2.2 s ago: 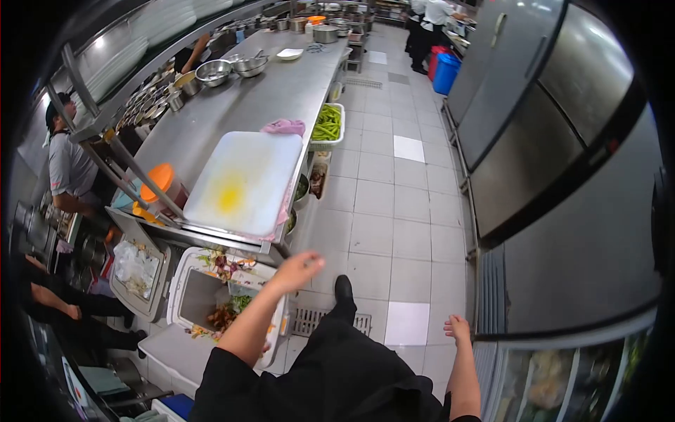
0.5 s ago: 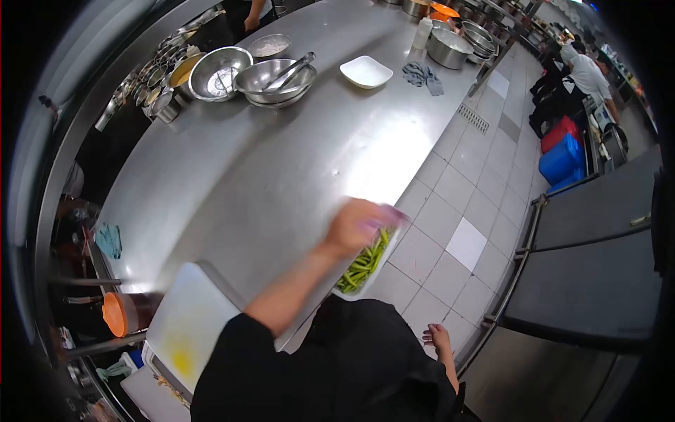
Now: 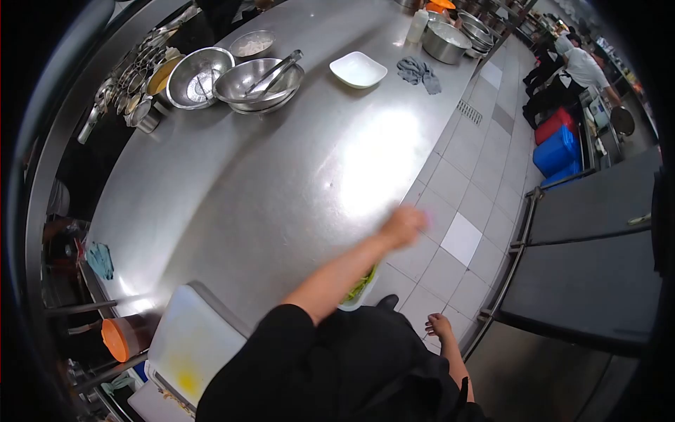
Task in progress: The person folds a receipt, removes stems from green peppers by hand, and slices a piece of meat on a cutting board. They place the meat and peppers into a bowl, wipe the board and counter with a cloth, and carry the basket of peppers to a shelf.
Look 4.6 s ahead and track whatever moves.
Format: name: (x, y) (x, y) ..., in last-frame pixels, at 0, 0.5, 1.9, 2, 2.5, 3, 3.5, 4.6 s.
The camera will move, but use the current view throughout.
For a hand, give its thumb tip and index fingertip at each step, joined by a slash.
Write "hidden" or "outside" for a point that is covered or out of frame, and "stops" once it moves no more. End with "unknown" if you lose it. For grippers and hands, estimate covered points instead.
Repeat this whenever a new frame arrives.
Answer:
pink cloth: (426, 219) (226, 155) (239, 195) (239, 195) (239, 195) (239, 195) (239, 195) hidden
white basket of green peppers: (360, 287) (360, 287) (366, 262) (375, 266) (383, 267) (386, 265) (378, 252) (378, 251)
left hand: (410, 222)/(417, 219) (227, 141)/(221, 130) (364, 320)/(361, 306) (356, 310)/(346, 297) (319, 270)/(308, 273) (314, 258)/(304, 261) (312, 228)/(312, 236) (347, 184)/(343, 191)
right hand: (429, 314)/(428, 315) (442, 315)/(440, 316) (379, 269)/(375, 269) (385, 278)/(381, 276) (415, 282)/(411, 278) (426, 268)/(415, 273) (445, 269)/(436, 274) (438, 299)/(435, 293)

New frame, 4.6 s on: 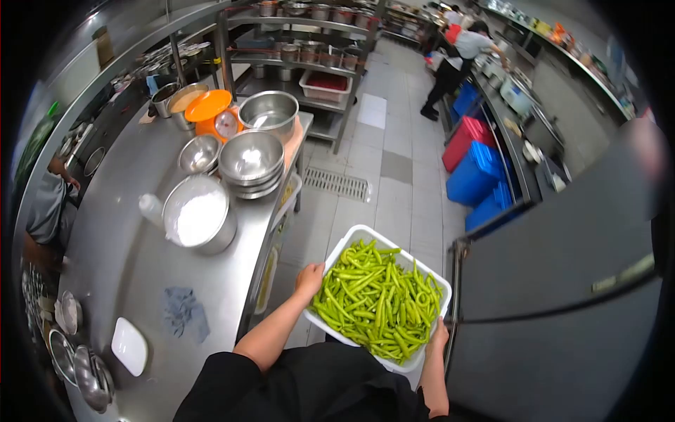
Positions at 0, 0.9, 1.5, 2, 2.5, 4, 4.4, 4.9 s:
white basket of green peppers: (378, 300) (383, 298) (355, 257) (336, 233) (335, 210) (426, 219) hidden hidden
left hand: (322, 260)/(318, 270) (319, 298)/(311, 312) (314, 305)/(316, 320) (314, 304)/(321, 318) (319, 287)/(324, 297) outside outside unknown
right hand: (441, 315)/(434, 314) (446, 277)/(442, 284) (402, 222)/(410, 230) (385, 221)/(388, 222) (390, 229)/(396, 227) (411, 418)/(402, 415) unknown

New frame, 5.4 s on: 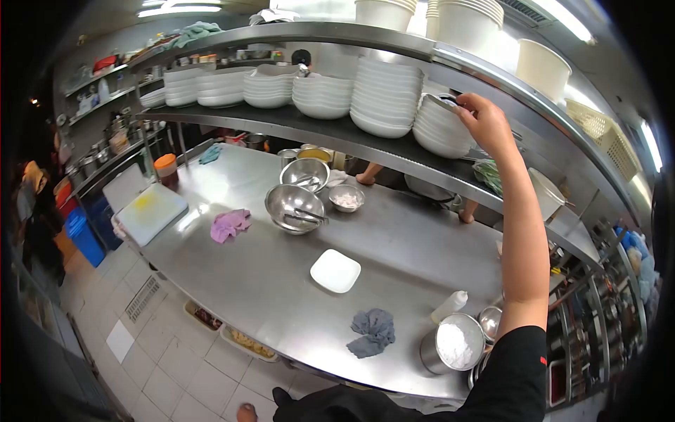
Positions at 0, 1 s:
left hand: (248, 403)/(246, 406) (260, 285)/(255, 277)
right hand: (459, 108)/(460, 99) (426, 102)/(436, 98)

